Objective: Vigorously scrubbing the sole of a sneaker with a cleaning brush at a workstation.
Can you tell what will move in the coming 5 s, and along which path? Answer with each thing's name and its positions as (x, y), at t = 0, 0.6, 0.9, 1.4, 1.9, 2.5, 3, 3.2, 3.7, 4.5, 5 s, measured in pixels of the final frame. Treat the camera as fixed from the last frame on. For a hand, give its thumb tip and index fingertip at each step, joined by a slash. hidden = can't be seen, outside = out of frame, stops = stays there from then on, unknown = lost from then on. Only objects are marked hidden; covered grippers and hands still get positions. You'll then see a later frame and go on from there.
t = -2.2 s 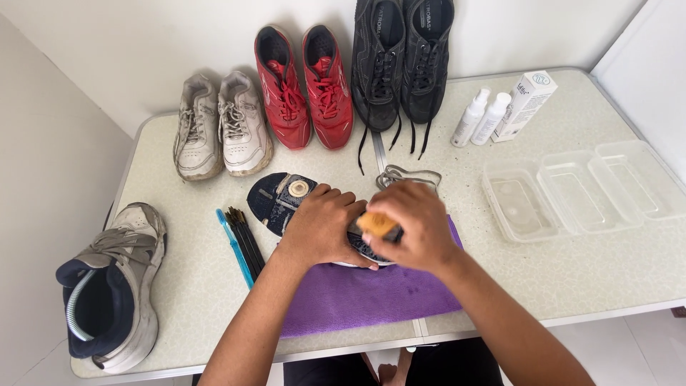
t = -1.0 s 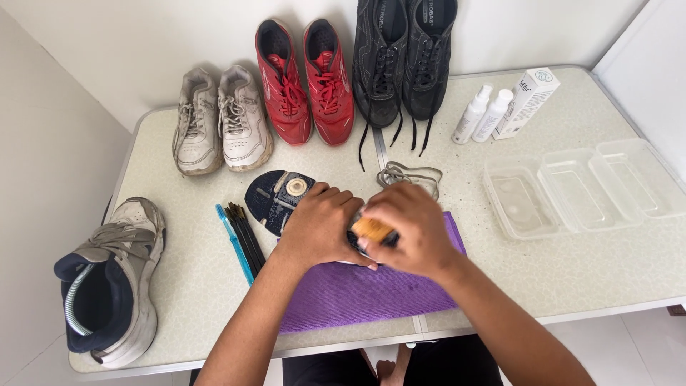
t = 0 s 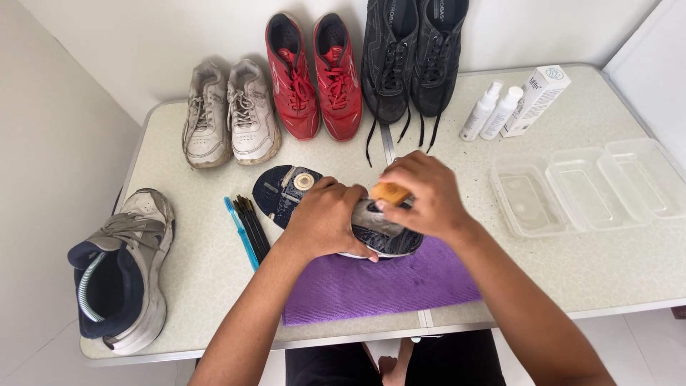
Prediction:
white sneaker with navy sole: (338, 213) (329, 214) (333, 213) (341, 210) (338, 211) (331, 221) stops
wooden cleaning brush with blue bristles: (391, 193) (371, 223) (404, 205) (399, 219) (406, 221) (396, 227) (353, 242) (411, 235) (379, 250) (436, 242) (414, 225)
left hand: (372, 260)/(364, 202) (357, 254)/(356, 204) (363, 250)/(357, 198) (366, 230)/(331, 174) (285, 203)/(291, 185) (275, 234)/(281, 200) (282, 234)/(283, 194) (281, 237)/(278, 195) (275, 239)/(277, 200) (271, 236)/(274, 193) (283, 243)/(282, 198)
right hand: (380, 203)/(381, 186) (358, 235)/(360, 212) (391, 213)/(395, 194) (388, 229)/(389, 209) (393, 231)/(396, 211) (381, 230)/(390, 214) (335, 247)/(352, 227) (398, 241)/(406, 229) (363, 253)/(376, 238) (426, 243)/(435, 233) (402, 227)/(411, 215)

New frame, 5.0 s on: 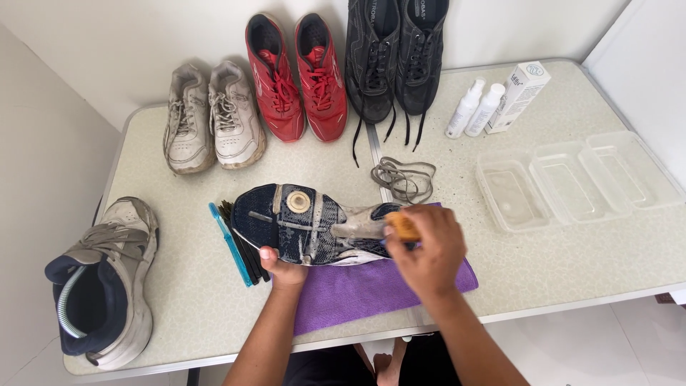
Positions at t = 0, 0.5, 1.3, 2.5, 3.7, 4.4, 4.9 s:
wooden cleaning brush with blue bristles: (403, 226) (353, 232) (386, 220) (332, 239) (357, 216) (358, 234) (332, 267)
right hand: (391, 228)/(400, 216) (336, 236)/(348, 219) (373, 227)/(381, 212) (313, 245)/(331, 224) (344, 228)/(345, 209) (347, 244)/(350, 220) (313, 283)/(324, 254)

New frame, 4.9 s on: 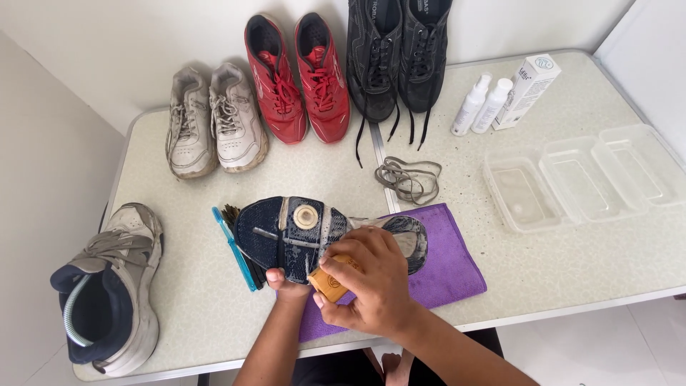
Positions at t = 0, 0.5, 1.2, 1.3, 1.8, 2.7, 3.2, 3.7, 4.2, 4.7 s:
white sneaker with navy sole: hidden (328, 237) (326, 197) (325, 198) (326, 195) (327, 205) stops
wooden cleaning brush with blue bristles: (334, 277) (376, 243) (339, 196) (340, 192) (341, 214) (397, 220) (366, 221) (342, 216) (399, 225) (336, 221)
right hand: (315, 293)/(326, 263) (361, 251)/(369, 231) (322, 209)/(331, 184) (326, 201)/(333, 177) (332, 222)/(336, 201) (380, 229)/(389, 210) (351, 226)/(361, 207) (325, 230)/(334, 194) (390, 241)/(385, 202) (326, 237)/(316, 197)

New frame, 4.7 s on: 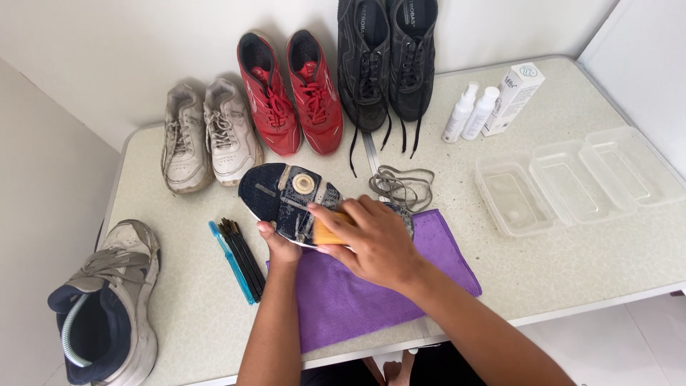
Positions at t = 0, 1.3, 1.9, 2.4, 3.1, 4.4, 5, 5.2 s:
wooden cleaning brush with blue bristles: (331, 228) (323, 232) (336, 242) (371, 241) (339, 239) (315, 205) (349, 187) (319, 213)
left hand: (258, 219)/(279, 183) (265, 217)/(277, 180) (270, 214)/(276, 181) (266, 207)/(274, 175) (262, 211)/(279, 177) (268, 213)/(278, 178) stops
right hand: (322, 244)/(311, 205) (315, 250)/(300, 216) (329, 258)/(316, 223) (361, 257)/(349, 220) (331, 253)/(318, 218) (306, 226)/(289, 199) (336, 209)/(323, 180) (311, 233)/(294, 205)

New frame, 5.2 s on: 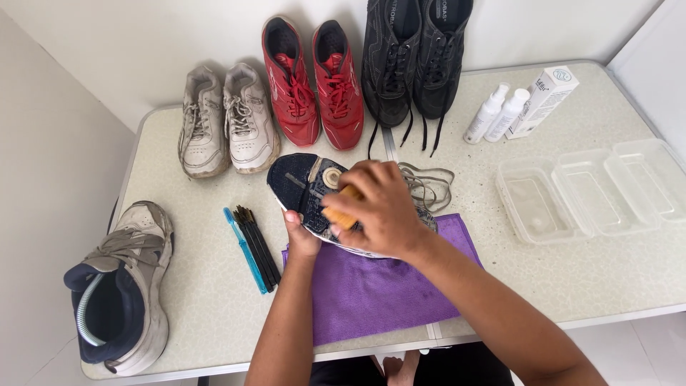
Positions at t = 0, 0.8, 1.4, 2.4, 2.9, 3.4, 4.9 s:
white sneaker with navy sole: (347, 209) (350, 213) (354, 213) (355, 211) (357, 207) (359, 210) (357, 220)
wooden cleaning brush with blue bristles: (343, 208) (361, 199) (369, 200) (316, 230) (302, 216) (311, 211) (363, 187)
right hand: (333, 228)/(317, 198) (348, 219)/(337, 190) (353, 224)/(340, 194) (306, 252)/(291, 221) (292, 239)/(279, 214) (298, 238)/(286, 209) (348, 213)/(338, 183)

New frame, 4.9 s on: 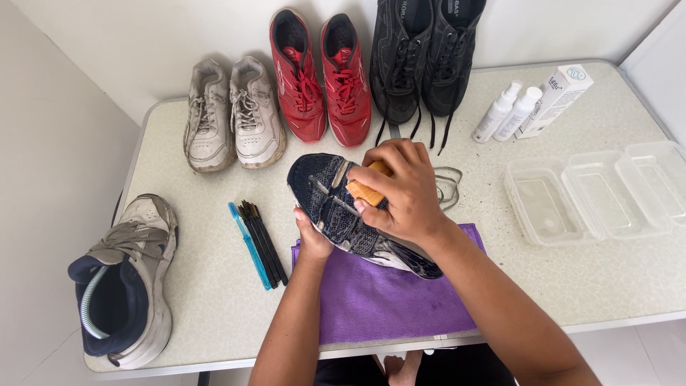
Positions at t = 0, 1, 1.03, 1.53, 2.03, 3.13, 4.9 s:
wooden cleaning brush with blue bristles: (370, 184) (328, 211) (332, 200) (323, 234) (320, 240) (354, 174) (364, 152)
right hand: (354, 211)/(344, 180) (322, 239)/(303, 213) (326, 227)/(307, 201) (314, 268)/(293, 243) (310, 272)/(289, 247) (345, 203)/(330, 172) (352, 187)/(338, 156)

